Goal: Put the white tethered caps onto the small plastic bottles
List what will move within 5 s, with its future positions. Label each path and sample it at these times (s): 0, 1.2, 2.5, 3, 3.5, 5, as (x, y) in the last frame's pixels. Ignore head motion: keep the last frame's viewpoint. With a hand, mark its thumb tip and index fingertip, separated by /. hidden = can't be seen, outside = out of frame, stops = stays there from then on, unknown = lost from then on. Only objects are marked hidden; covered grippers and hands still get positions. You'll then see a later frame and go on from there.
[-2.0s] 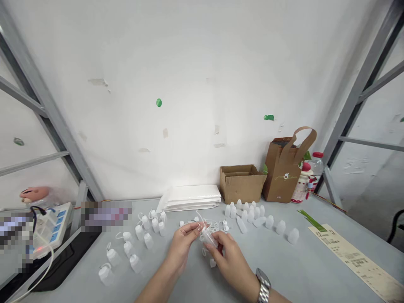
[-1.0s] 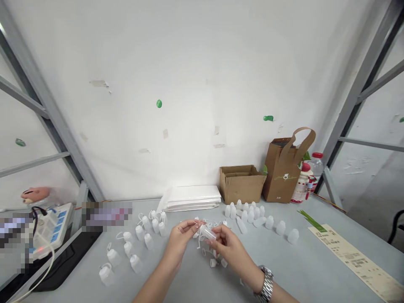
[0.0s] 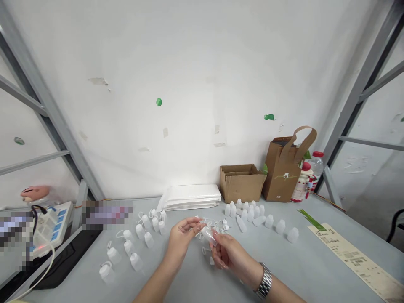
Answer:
small translucent plastic bottle: (210, 237) (216, 224) (212, 235) (211, 231) (210, 233) (159, 236)
white tethered cap: (203, 229) (206, 219) (203, 229) (201, 225) (203, 228) (160, 230)
left hand: (202, 224)/(201, 219) (192, 215)/(194, 211) (197, 219)/(201, 222) (197, 218)/(206, 219) (203, 222)/(207, 223) (222, 286)/(222, 281)
right hand: (215, 225)/(211, 249) (216, 225)/(217, 233) (212, 237)/(213, 244) (212, 233)/(213, 243) (210, 236)/(207, 238) (159, 238)/(164, 237)

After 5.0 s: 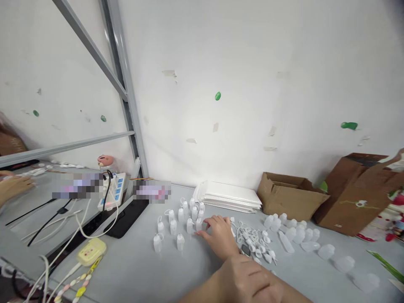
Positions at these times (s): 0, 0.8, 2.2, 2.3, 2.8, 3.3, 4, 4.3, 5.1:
small translucent plastic bottle: (268, 222) hidden (251, 246) (252, 243) (253, 242) (265, 242) (262, 241) (259, 245) (274, 243)
white tethered cap: hidden hidden (228, 216) (229, 216) (238, 222) (244, 227) (249, 234) stops
left hand: outside/(279, 300) (220, 227)/(227, 223) (231, 210)/(227, 212) (231, 211)/(227, 209) (241, 221)/(237, 219) (245, 231)/(246, 222) (245, 233)/(250, 231) (245, 234)/(250, 232) (249, 232)/(250, 232)
right hand: (199, 227)/(202, 227) (272, 219)/(270, 218) (249, 247)/(247, 249) (251, 243)/(246, 241) (251, 241)/(245, 234) (259, 238)/(261, 246) (255, 238)/(255, 245) (251, 246)/(257, 253) (265, 230)/(272, 247)

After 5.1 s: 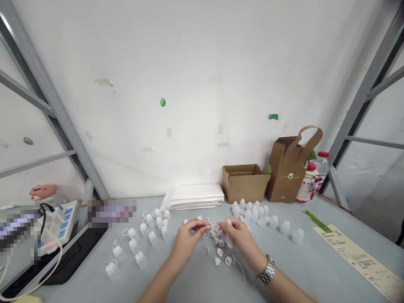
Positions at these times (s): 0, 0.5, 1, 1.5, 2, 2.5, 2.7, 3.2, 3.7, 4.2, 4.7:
small translucent plastic bottle: (229, 229) (222, 235) (224, 234) (223, 226) (224, 223) (222, 224) (221, 223) (220, 224) (214, 234) stops
white tethered cap: (209, 226) (210, 229) (210, 229) (197, 220) (196, 219) (201, 232) (200, 230) (198, 224) (207, 226) stops
left hand: (208, 226)/(210, 226) (209, 225)/(209, 236) (209, 224)/(208, 235) (196, 215)/(197, 220) (197, 215)/(197, 216) (201, 237)/(209, 233) (203, 235)/(208, 236) (202, 223)/(201, 226) (203, 225)/(203, 226) (204, 225)/(203, 225) (206, 224)/(207, 220)
right hand: (220, 220)/(226, 234) (213, 235)/(212, 230) (215, 233)/(214, 235) (219, 224)/(217, 222) (218, 224)/(217, 214) (217, 225)/(216, 217) (220, 226)/(216, 214) (216, 228)/(214, 225) (212, 238)/(211, 239) (211, 240)/(209, 241) (209, 240)/(207, 242)

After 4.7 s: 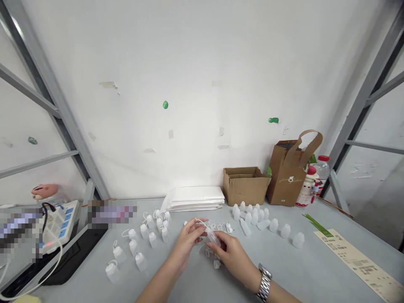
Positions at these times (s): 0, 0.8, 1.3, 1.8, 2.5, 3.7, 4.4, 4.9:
left hand: (206, 226)/(207, 222) (210, 229)/(215, 221) (208, 228)/(216, 220) (205, 227)/(215, 219) (209, 229)/(216, 223) stops
right hand: (209, 243)/(207, 244) (216, 238)/(213, 233) (213, 237)/(212, 235) (214, 239)/(214, 237) (216, 238)/(216, 239) (213, 243)/(213, 242) (214, 242)/(213, 240) (209, 238)/(209, 241)

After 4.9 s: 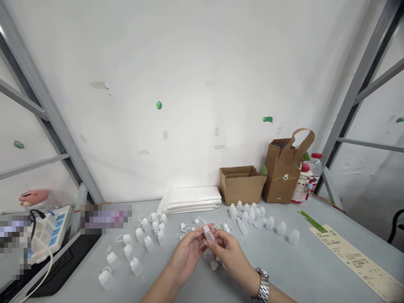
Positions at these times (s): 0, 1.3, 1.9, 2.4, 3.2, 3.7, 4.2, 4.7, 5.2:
small translucent plastic bottle: (210, 236) (208, 240) (208, 239) (209, 238) (208, 239) (206, 241) (208, 244) (210, 241) (211, 237)
left hand: (202, 230)/(211, 225) (203, 231)/(208, 230) (202, 232)/(211, 228) (201, 234)/(212, 223) (200, 234)/(208, 224) (205, 240)/(209, 229) (203, 226)/(212, 230) (202, 226)/(212, 227) (196, 218)/(207, 220)
right hand: (205, 239)/(206, 242) (204, 241)/(209, 250) (204, 242)/(207, 246) (206, 242)/(210, 248) (203, 242)/(209, 249) (205, 244)/(209, 254) (210, 239)/(203, 254) (213, 238)/(207, 251) (214, 234)/(208, 248)

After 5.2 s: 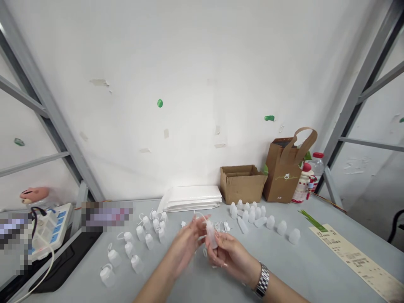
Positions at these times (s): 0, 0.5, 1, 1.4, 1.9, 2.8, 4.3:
small translucent plastic bottle: (211, 235) (217, 225) (212, 226) (208, 234) (209, 240) (211, 236) (209, 234)
white tethered cap: (203, 221) (198, 222) (193, 223) (201, 222) (204, 231) (205, 228) (202, 225)
left hand: (197, 217)/(207, 219) (193, 232)/(202, 227) (196, 224)/(198, 218) (200, 221)/(201, 219) (204, 226)/(206, 225) stops
right hand: (215, 232)/(208, 246) (219, 223)/(210, 234) (211, 230)/(209, 233) (205, 241)/(210, 242) (208, 247)/(212, 248) (214, 227)/(212, 244) (212, 228)/(208, 243)

